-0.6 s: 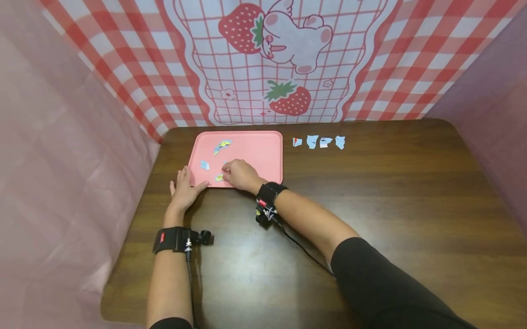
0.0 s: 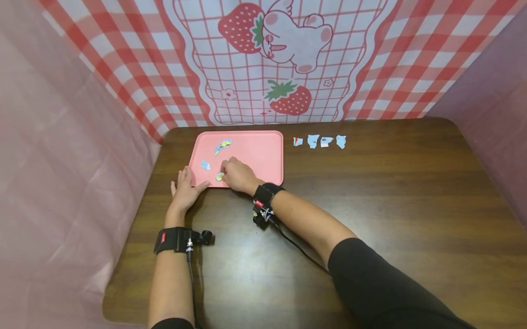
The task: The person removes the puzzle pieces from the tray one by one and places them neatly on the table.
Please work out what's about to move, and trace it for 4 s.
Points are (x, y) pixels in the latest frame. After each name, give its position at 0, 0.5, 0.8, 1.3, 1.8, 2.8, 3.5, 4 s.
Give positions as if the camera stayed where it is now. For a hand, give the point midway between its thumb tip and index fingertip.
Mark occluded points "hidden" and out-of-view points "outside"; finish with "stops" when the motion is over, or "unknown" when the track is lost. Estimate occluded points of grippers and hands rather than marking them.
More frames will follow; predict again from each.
small yellow-green puzzle piece: (220, 176) (222, 174) (229, 166) (240, 160) (259, 152) (296, 143) (323, 137) (341, 136)
right hand: (229, 175) (231, 171) (237, 166) (249, 158) (267, 151) (304, 142) (331, 137) (349, 135)

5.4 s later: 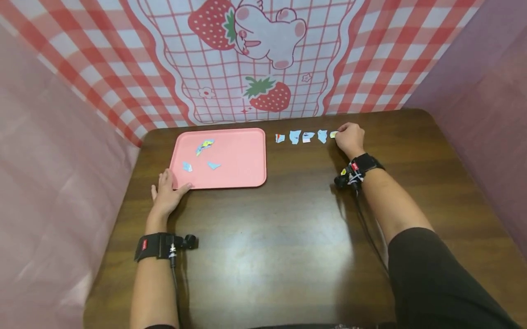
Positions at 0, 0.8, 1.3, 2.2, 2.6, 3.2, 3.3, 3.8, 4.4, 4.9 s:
triangular light blue puzzle piece: (214, 165) (214, 165) (214, 165) (214, 165) (214, 165) (212, 165) (212, 165) (212, 167) (226, 156) (243, 142)
right hand: (343, 134) (343, 135) (342, 131) (244, 149) (226, 162) (221, 164) (219, 164) (221, 167) (230, 159) (248, 142)

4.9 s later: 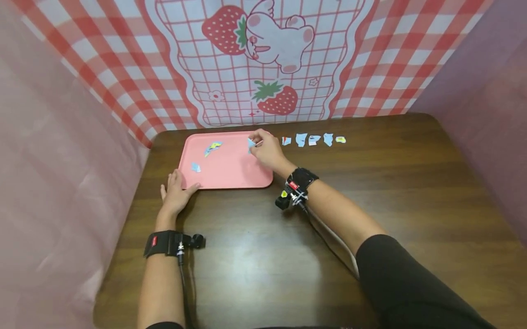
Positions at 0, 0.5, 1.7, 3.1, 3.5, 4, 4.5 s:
triangular light blue puzzle piece: (251, 143) (278, 142) (286, 154) stops
small blue and white puzzle piece: (196, 167) (196, 167) (196, 167) (196, 167) (196, 167) (194, 167) (212, 165)
right hand: (256, 144) (284, 142) (295, 155) (235, 158) (211, 169) (203, 166) (219, 165)

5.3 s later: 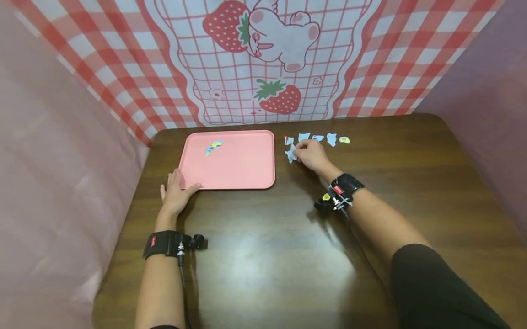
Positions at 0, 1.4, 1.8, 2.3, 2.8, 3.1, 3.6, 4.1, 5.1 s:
small blue and white puzzle piece: (293, 152) (305, 158) stops
long blue and yellow puzzle piece: (214, 146) (214, 146) (214, 146) (214, 146) (214, 146) (214, 146) (213, 146) (209, 151) (243, 159)
right hand: (299, 152) (311, 154) (310, 153) (299, 147) (252, 150) (236, 156) (222, 152) (218, 149) (246, 153)

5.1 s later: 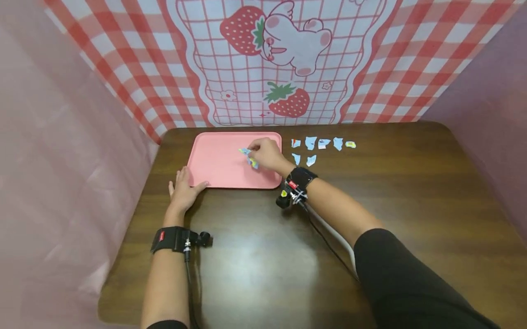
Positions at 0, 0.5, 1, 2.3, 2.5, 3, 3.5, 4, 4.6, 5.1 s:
long blue and yellow puzzle piece: (250, 159) (292, 155) (325, 158) (329, 163) stops
right hand: (254, 154) (298, 149) (331, 152) (338, 157) (338, 157) (337, 159) (337, 158) (339, 159) (347, 167) (348, 168)

